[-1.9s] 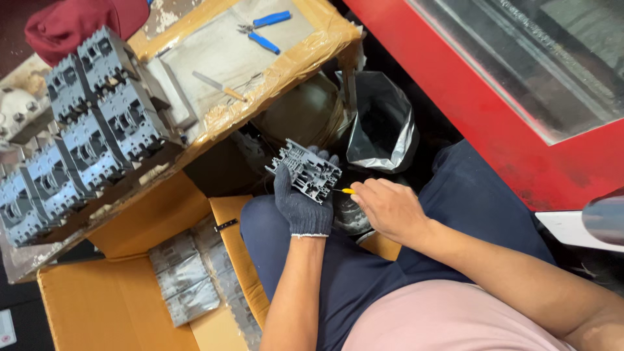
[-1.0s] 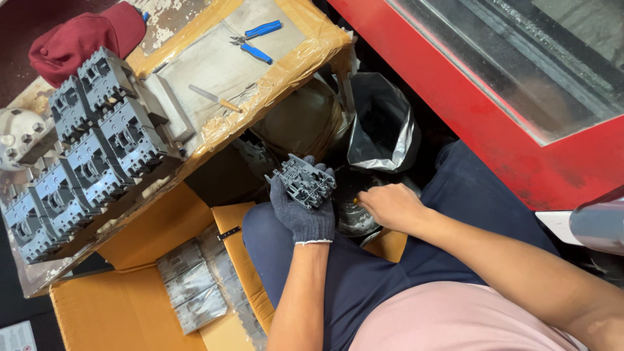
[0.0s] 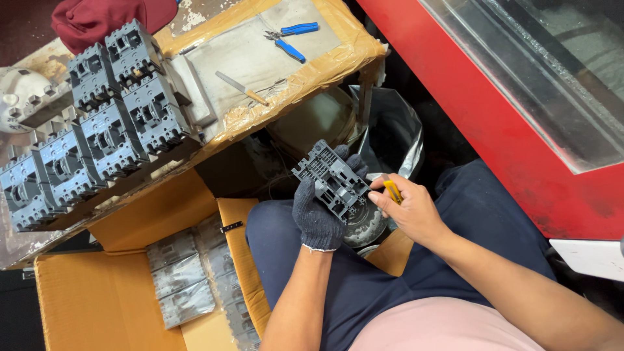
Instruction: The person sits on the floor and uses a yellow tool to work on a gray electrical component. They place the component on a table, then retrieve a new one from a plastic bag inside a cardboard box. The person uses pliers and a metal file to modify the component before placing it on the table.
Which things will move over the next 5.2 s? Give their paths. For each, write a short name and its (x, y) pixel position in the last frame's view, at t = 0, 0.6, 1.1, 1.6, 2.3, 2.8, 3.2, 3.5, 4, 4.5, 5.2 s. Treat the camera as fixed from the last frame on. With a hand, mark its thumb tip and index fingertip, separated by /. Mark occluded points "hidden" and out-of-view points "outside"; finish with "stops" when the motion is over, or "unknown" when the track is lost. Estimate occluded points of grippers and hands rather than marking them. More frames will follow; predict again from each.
gray plastic breaker housing: (331, 180) (334, 179) (336, 182) (332, 184) (357, 198) (335, 186) (330, 185) (330, 185) (330, 185) (329, 184) (334, 187)
yellow utility knife: (392, 190) (359, 200) (354, 199) (388, 181) (403, 168) (360, 217) (355, 237) (375, 207) (377, 205) (381, 196) (371, 207)
left hand: (305, 180)/(330, 152) (320, 188)/(328, 152) (322, 189)/(330, 152) (305, 185)/(322, 149) (338, 181)/(368, 167) (311, 171)/(331, 153) (307, 171)/(327, 154) (306, 173)/(327, 155) (310, 173)/(328, 157) (309, 177)/(326, 159) (313, 176)/(333, 157)
right hand: (372, 195)/(374, 191) (362, 211)/(380, 215) (356, 209)/(373, 212) (376, 191)/(382, 177) (395, 174)/(395, 163) (362, 221)/(368, 221) (363, 240)/(357, 233) (380, 215)/(368, 198) (380, 208)/(367, 194) (384, 200)/(373, 190) (373, 210)/(369, 202)

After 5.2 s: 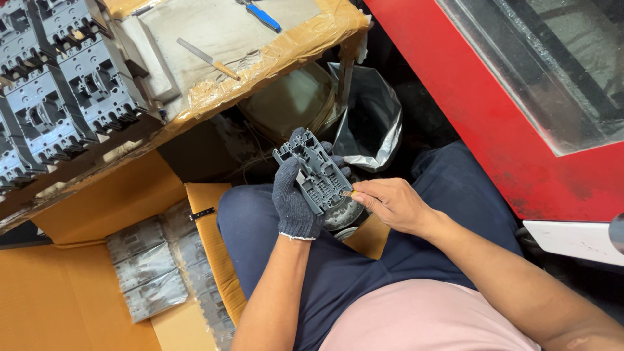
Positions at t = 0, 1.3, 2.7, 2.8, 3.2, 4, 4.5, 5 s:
gray plastic breaker housing: (314, 173) (314, 168) (322, 175) (321, 176) (334, 179) (335, 181) (322, 189) (322, 193)
yellow utility knife: (352, 194) (361, 186) (338, 190) (345, 197) (357, 206) (374, 214) (359, 228) (358, 239)
left hand: (291, 161)/(313, 139) (292, 158)/(306, 133) (298, 172)/(313, 129) (291, 170)/(309, 126) (300, 154)/(323, 134) (294, 160)/(332, 141) (276, 170)/(317, 134) (279, 170)/(319, 135)
right hand: (355, 197)/(350, 188) (351, 199)/(342, 179) (343, 204)/(362, 202) (352, 209)/(352, 198) (354, 212)/(351, 195) (359, 216)/(358, 200) (367, 213)/(351, 208) (362, 219)/(347, 212)

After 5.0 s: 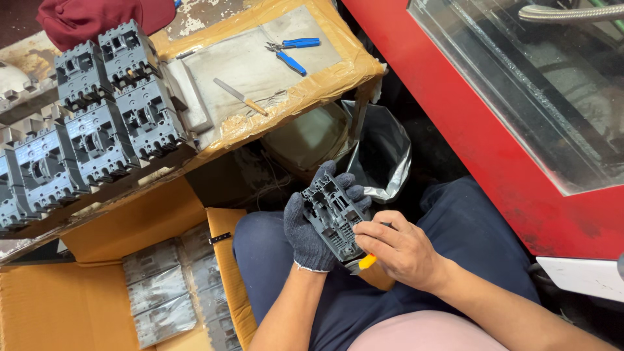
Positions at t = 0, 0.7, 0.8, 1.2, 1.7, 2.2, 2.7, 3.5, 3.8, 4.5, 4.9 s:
gray plastic breaker housing: (334, 216) (253, 211) (130, 183) outside (21, 71) (18, 72) (21, 66) (13, 77) stops
gray plastic breaker housing: (10, 193) (10, 193) (10, 193) (10, 193) (10, 193) (10, 193) (10, 193) (10, 193) (27, 174) (222, 155) (394, 241)
yellow utility knife: (367, 261) (409, 217) (413, 200) (399, 201) (391, 219) (391, 221) (388, 218) (386, 216) (384, 213) (383, 186) (304, 99)
left hand: (295, 194)/(331, 164) (271, 188)/(244, 144) (208, 153)/(131, 113) (47, 67)/outside (53, 65)/(50, 65) (49, 69)/(55, 67) (55, 66)/(37, 47) outside (4, 113)/outside (202, 187)/(178, 176) (382, 251)/(375, 241)
right hand: (370, 243)/(357, 235) (380, 222)/(383, 201) (396, 209)/(395, 190) (400, 207)/(399, 208) (392, 224)/(392, 226) (393, 224)/(393, 227) (388, 223)/(388, 224) (387, 221)/(388, 222) (385, 218)/(385, 219) (384, 189)/(376, 184) (319, 97)/(306, 101)

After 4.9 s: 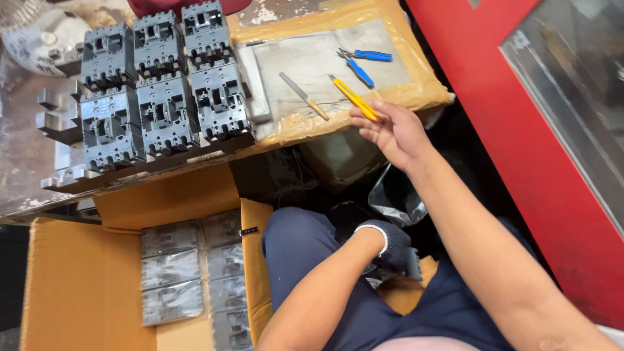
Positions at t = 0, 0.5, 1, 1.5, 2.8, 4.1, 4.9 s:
gray plastic breaker housing: (411, 263) (396, 250) (393, 250) hidden (416, 220) (398, 213) (415, 244)
yellow utility knife: (355, 99) (357, 77) (348, 69) stops
clear plastic bag: hidden hidden hidden hidden (443, 212) (417, 211) (427, 206)
left hand: (404, 273)/(395, 260) (386, 237)/(382, 220) (386, 231)/(383, 214) (383, 227)/(381, 210) (397, 225)/(418, 205) (392, 211)/(400, 205) (410, 234)/(423, 223)
right hand: (379, 102)/(362, 103) (380, 105)/(376, 99) (372, 129)/(364, 130) (342, 146)/(344, 141) (441, 212)/(426, 198) (425, 196)/(423, 216) (447, 188)/(437, 200)

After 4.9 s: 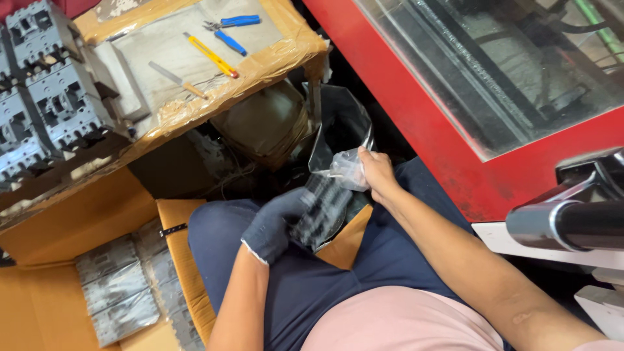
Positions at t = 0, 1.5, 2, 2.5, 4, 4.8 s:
gray plastic breaker housing: (320, 213) (321, 198) (319, 194) (310, 184) (332, 208) (323, 209)
clear plastic bag: (348, 171) (324, 184) (323, 170) (307, 168) (332, 203) (323, 207)
left hand: (304, 205)/(322, 190) (310, 201)/(307, 167) (310, 194)/(312, 172) (304, 187)/(305, 174) (336, 194)/(332, 177) (296, 195)/(300, 175)
right hand: (362, 147)/(356, 162) (343, 157)/(333, 165) (343, 158)/(326, 170) (322, 196)/(326, 167) (333, 188)/(334, 182) (324, 207)/(302, 213)

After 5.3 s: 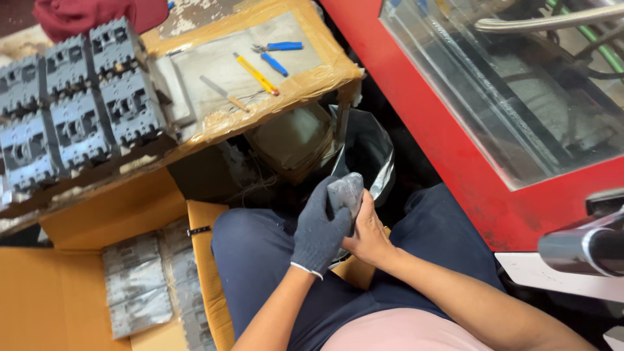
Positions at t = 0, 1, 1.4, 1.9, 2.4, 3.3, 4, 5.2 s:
gray plastic breaker housing: (345, 197) (156, 335) (165, 320) (143, 348) stops
clear plastic bag: (345, 195) (156, 335) (165, 320) (143, 348) stops
left hand: (343, 209)/(332, 177) (154, 341)/(161, 339) (179, 337)/(170, 338) (211, 240)/(192, 219) (373, 261)/(370, 255) (383, 249)/(379, 228) (383, 253)/(381, 235) (377, 237)/(379, 231)
right hand: (332, 238)/(360, 184) (352, 198)/(348, 189) (350, 200)/(348, 190) (366, 197)/(365, 189) (368, 200)/(366, 193) (345, 227)/(345, 219) (345, 227)/(345, 219) (343, 221)/(343, 218)

